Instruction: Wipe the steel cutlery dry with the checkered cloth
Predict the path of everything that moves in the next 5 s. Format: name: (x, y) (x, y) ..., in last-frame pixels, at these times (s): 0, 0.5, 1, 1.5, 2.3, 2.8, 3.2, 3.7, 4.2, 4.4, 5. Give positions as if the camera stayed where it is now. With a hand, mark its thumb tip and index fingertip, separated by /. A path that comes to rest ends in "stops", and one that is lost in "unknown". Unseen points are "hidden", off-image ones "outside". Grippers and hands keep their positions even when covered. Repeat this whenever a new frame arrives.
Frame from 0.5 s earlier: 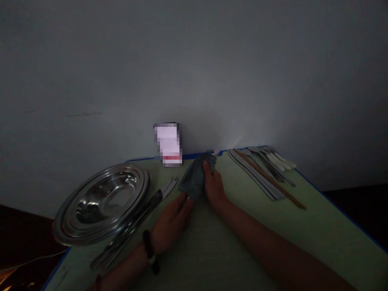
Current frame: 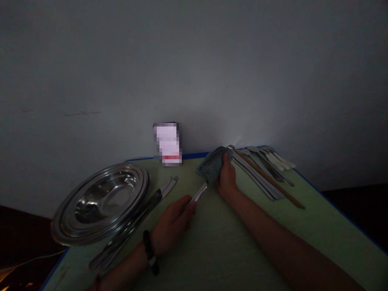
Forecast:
steel table knife: (204, 187) (204, 186) (204, 185) (204, 185) (203, 186) (196, 194) (199, 180) (199, 182) (199, 190) (205, 185) (199, 184)
checkered cloth: (212, 164) (212, 164) (211, 164) (211, 164) (211, 164) (201, 172) (193, 177) (197, 175) (206, 169) (214, 162) (194, 178)
left hand: (197, 201)/(193, 216) (197, 202)/(193, 216) (197, 202)/(193, 216) (197, 202)/(193, 216) (197, 202)/(193, 216) (195, 201)/(193, 214) (191, 194)/(189, 214) (191, 193)/(188, 215) (195, 198)/(192, 216) stops
right hand: (225, 153)/(216, 158) (224, 152)/(215, 156) (223, 152)/(213, 157) (223, 152)/(212, 156) (224, 152)/(214, 155) (215, 159)/(204, 169) (205, 164)/(195, 177) (203, 161)/(198, 169) (218, 155)/(206, 159) (229, 149)/(214, 149) (208, 164)/(198, 176)

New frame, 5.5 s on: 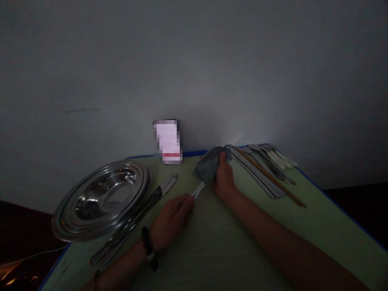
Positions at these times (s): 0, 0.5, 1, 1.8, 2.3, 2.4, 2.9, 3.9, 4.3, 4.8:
steel table knife: (202, 185) (207, 183) (195, 192) (204, 187) (203, 187) (203, 186) (203, 186) (202, 186) (203, 186) (208, 184)
checkered cloth: (209, 164) (217, 161) (201, 171) (214, 167) (213, 167) (213, 167) (212, 167) (211, 167) (211, 167) (220, 162)
left hand: (195, 195)/(191, 214) (196, 198)/(191, 217) (193, 196)/(191, 214) (197, 199)/(196, 215) (198, 202)/(196, 216) stops
right hand: (221, 152)/(209, 158) (231, 150)/(220, 154) (215, 158)/(203, 169) (224, 153)/(216, 160) (223, 153)/(213, 160) (223, 153)/(213, 160) (222, 153)/(213, 159) (221, 152)/(212, 158) (221, 152)/(212, 158) (229, 151)/(222, 152)

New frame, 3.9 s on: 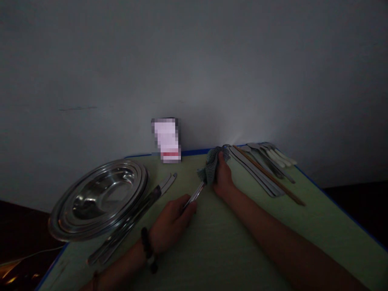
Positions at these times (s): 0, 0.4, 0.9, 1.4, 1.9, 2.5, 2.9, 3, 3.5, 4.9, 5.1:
checkered cloth: (210, 166) (210, 166) (219, 161) (193, 175) (193, 175) (193, 175) (193, 175) (192, 175) (192, 175) (196, 175) (192, 177)
left hand: (197, 201)/(194, 216) (197, 202)/(195, 216) (197, 202)/(192, 217) (194, 197)/(191, 211) (191, 194)/(190, 213) stops
right hand: (220, 151)/(211, 157) (220, 151)/(211, 157) (229, 150)/(221, 151) (205, 162)/(194, 170) (205, 161)/(195, 169) (205, 160)/(194, 168) (204, 160)/(193, 168) (204, 160)/(194, 168) (204, 160)/(193, 168) (208, 161)/(198, 173) (204, 162)/(195, 174)

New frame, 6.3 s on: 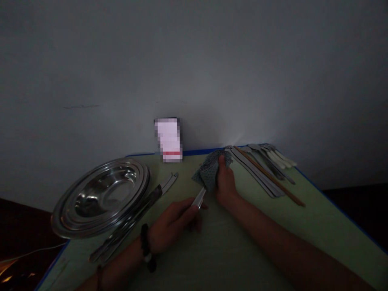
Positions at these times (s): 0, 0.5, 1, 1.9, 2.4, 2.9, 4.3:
steel table knife: (202, 192) (200, 180) (200, 177) (205, 186) stops
checkered cloth: (209, 169) (195, 181) (195, 179) (214, 162) (215, 162) (219, 160) (240, 186)
left hand: (199, 207)/(205, 214) (198, 201)/(197, 221) (195, 197)/(192, 214) (199, 201)/(202, 210) (204, 217)/(203, 223) (201, 209)/(204, 219) (171, 186)/(169, 211)
right hand: (220, 155)/(209, 164) (204, 166)/(197, 178) (205, 167)/(197, 175) (224, 150)/(217, 156) (227, 148)/(219, 154) (228, 150)/(217, 158) (227, 187)/(231, 192)

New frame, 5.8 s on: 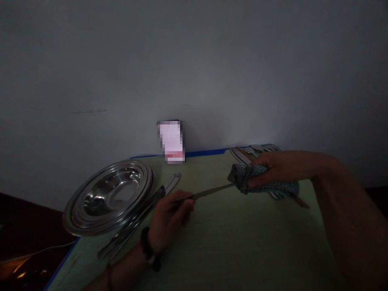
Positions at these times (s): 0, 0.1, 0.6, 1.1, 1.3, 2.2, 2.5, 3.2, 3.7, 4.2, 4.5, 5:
steel table knife: (223, 187) (224, 186) (222, 187) (203, 207) (222, 204) (212, 202) (204, 208) (212, 204) (217, 192) (218, 189) (210, 206) (217, 186)
checkered cloth: (258, 179) (260, 178) (254, 182) (225, 205) (222, 205) (244, 200) (232, 205) (242, 200) (249, 188) (251, 186) (240, 202) (253, 184)
left hand: (193, 199)/(192, 209) (193, 196)/(195, 208) (192, 194)/(190, 214) (202, 207)/(199, 226) (202, 208)/(198, 228) (196, 203)/(196, 219) (198, 204)/(196, 221) (201, 202)/(198, 223) (186, 191)/(187, 212) (189, 190)/(187, 209) (202, 203)/(197, 222) (179, 185)/(181, 206)
right hand: (249, 185)/(251, 186) (249, 181)/(253, 186) (248, 190)/(246, 189) (220, 212)/(223, 207) (215, 217)/(221, 212) (230, 206)/(243, 207) (218, 212)/(232, 212) (229, 209)/(237, 207) (237, 192)/(241, 196) (238, 191)/(243, 194) (226, 210)/(233, 210) (241, 186)/(243, 193)

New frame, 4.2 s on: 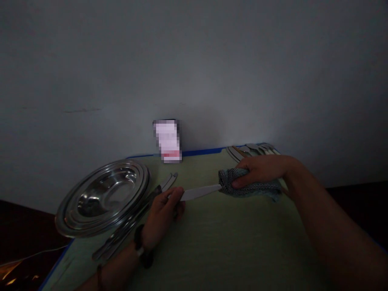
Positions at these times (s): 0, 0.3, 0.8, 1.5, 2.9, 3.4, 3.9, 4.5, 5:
steel table knife: (215, 188) (206, 204) (213, 185) (206, 199) (229, 191) (199, 192) (200, 170) (243, 164) (245, 168)
checkered cloth: (246, 184) (235, 200) (248, 182) (236, 200) (270, 193) (237, 206) (230, 208) stops
left hand: (185, 188)/(183, 208) (199, 202)/(194, 221) (175, 184)/(177, 205) (190, 196)/(192, 210) (184, 189)/(185, 201) (187, 183)/(191, 187) (186, 145)/(191, 155) (238, 154)/(229, 147) (237, 155)/(230, 147)
right hand: (234, 189)/(239, 192) (222, 208)/(229, 208) (236, 184)/(239, 191) (224, 203)/(233, 206) (262, 194)/(267, 201) (233, 205)/(237, 210) (250, 221)/(227, 179) (256, 182)/(248, 172) (254, 180)/(248, 170)

